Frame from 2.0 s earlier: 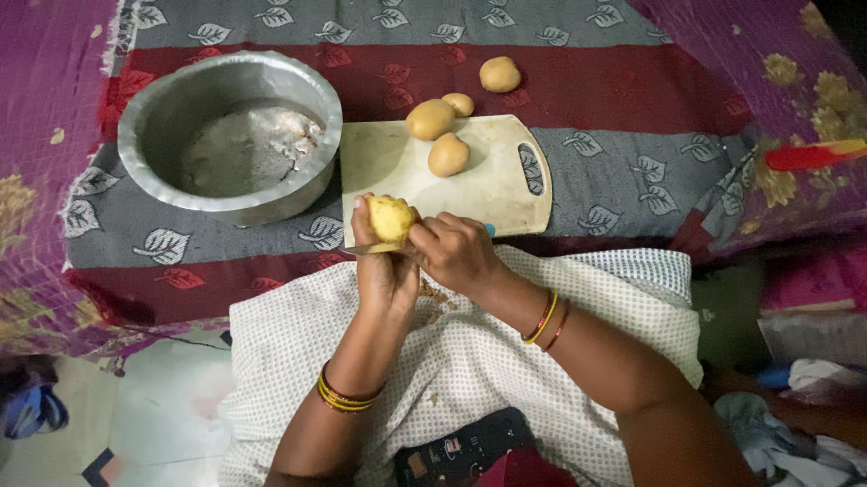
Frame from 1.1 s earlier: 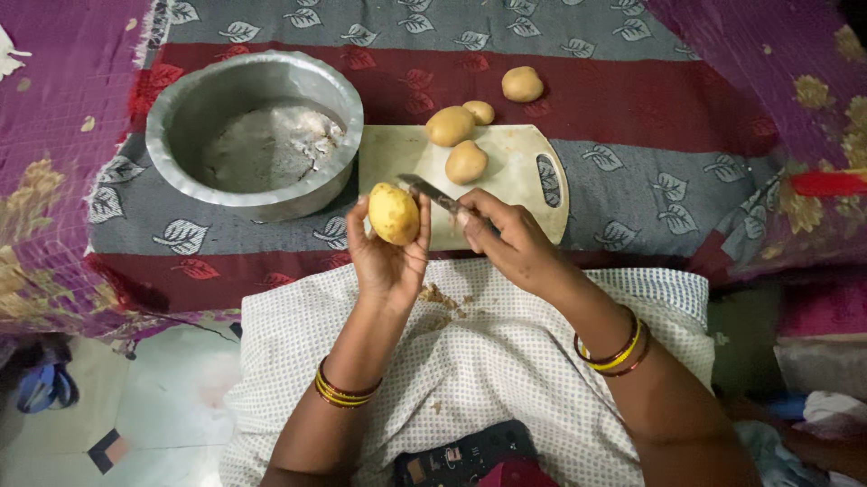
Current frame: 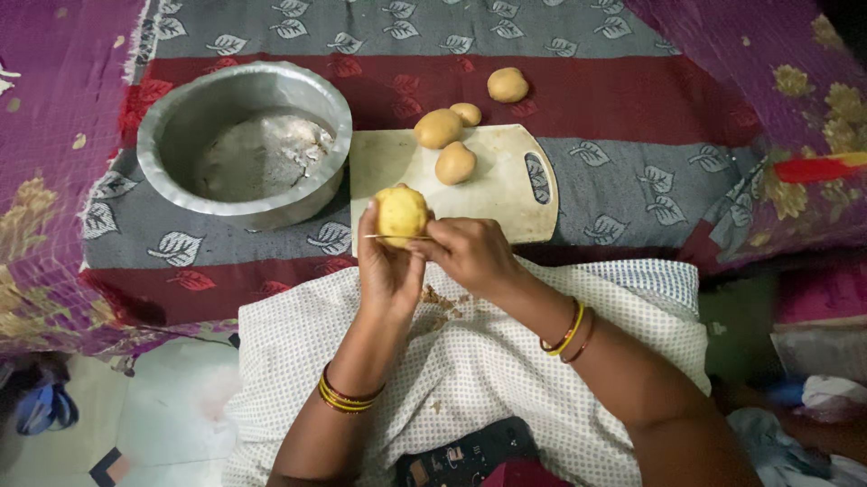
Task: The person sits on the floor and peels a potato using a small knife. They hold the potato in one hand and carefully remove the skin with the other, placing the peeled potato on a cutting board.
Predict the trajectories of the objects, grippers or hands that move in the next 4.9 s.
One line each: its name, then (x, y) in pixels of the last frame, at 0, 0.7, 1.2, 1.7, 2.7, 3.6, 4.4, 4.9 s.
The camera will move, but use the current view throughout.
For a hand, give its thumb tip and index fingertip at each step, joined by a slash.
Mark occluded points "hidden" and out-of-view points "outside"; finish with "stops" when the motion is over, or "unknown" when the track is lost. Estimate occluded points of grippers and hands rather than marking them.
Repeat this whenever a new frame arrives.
peeled yellow potato: (401, 215) (407, 239) (400, 236) (397, 233) (390, 234) (399, 230) (400, 229) (413, 230)
small knife with blue handle: (423, 238) (434, 215) (428, 270) (415, 247) (400, 266) (427, 229) (417, 263) (427, 232)
left hand: (367, 203)/(396, 194) (394, 213)/(407, 209) (377, 205)/(396, 207) (371, 207)/(389, 208) (365, 209)/(387, 211) (372, 204)/(388, 207) (368, 204)/(386, 205) (384, 202)/(403, 205)
right hand: (412, 247)/(439, 246) (419, 259)/(446, 224) (394, 277)/(431, 258) (395, 269)/(429, 245) (395, 270)/(427, 261) (402, 265)/(440, 240) (406, 263)/(433, 251) (412, 268)/(442, 231)

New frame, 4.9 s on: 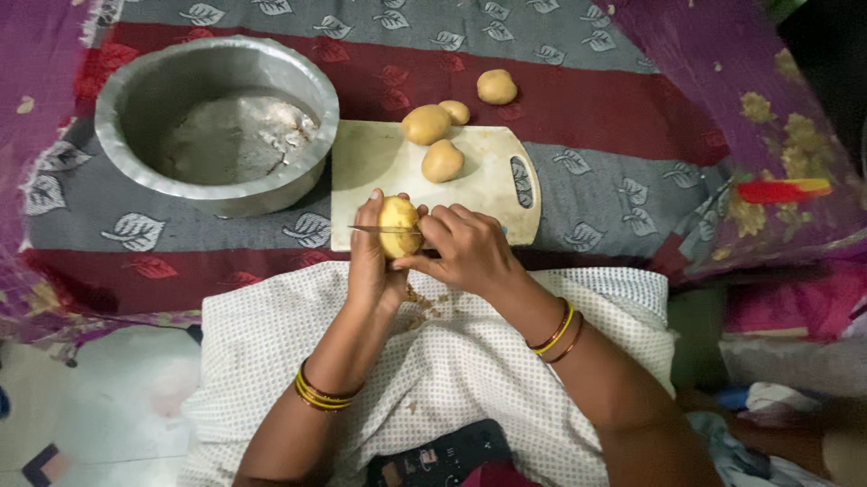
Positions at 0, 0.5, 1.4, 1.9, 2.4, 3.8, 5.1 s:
peeled yellow potato: (398, 227) (398, 209) (384, 224) (380, 223) (380, 222) (393, 214) (388, 224)
small knife with blue handle: (413, 230) (422, 229) (410, 229) (410, 250) (394, 259) (409, 246) (419, 223)
left hand: (370, 197)/(389, 200) (365, 195)/(395, 186) (358, 200)/(372, 196) (351, 200)/(367, 195) (348, 197)/(364, 192) (349, 209)/(362, 178) (336, 199)/(381, 190)
right hand: (396, 266)/(429, 230) (399, 249)/(436, 241) (386, 266)/(424, 235) (389, 260)/(419, 245) (388, 257)/(414, 249) (405, 244)/(432, 239) (388, 272)/(429, 230)

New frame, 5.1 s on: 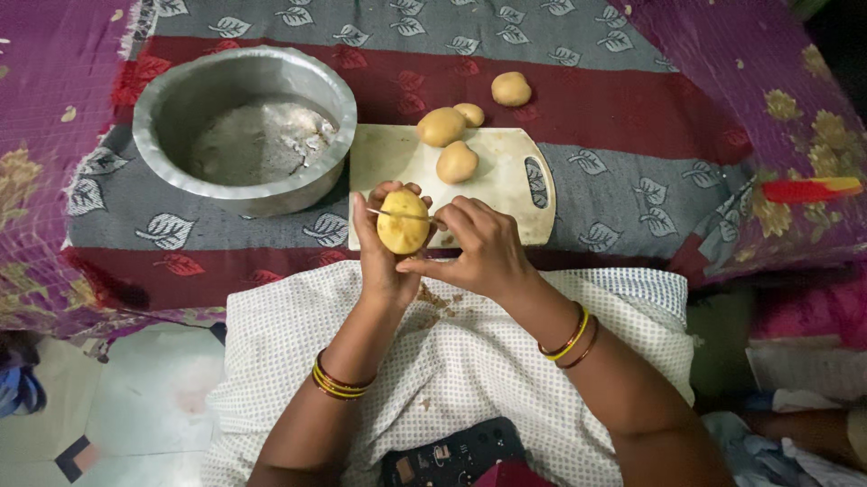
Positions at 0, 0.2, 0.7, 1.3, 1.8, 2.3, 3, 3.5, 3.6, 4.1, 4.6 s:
peeled yellow potato: (402, 222) (408, 228) (399, 222) (402, 215) (394, 190) (380, 189) (417, 197) stops
small knife with blue handle: (432, 221) (431, 221) (415, 260) (412, 248) (440, 249) (482, 198) (513, 180) (523, 178) (517, 180) (505, 161) (548, 189)
left hand: (353, 198)/(396, 189) (368, 200)/(404, 197) (363, 199)/(389, 190) (373, 190)/(398, 184) (372, 192)/(375, 162) (400, 207)/(383, 164) (446, 226)/(455, 208) (450, 309)/(463, 284) (464, 318)/(464, 298) (532, 390)/(541, 371) (529, 382)/(544, 360)
right hand: (402, 268)/(442, 227) (401, 269)/(441, 228) (400, 262)/(432, 251) (410, 252)/(435, 248) (442, 257)/(442, 239) (477, 229)/(483, 218) (508, 198)/(527, 193) (514, 196)/(531, 190) (511, 198)/(528, 192) (498, 183)/(516, 174) (529, 207)/(544, 194)

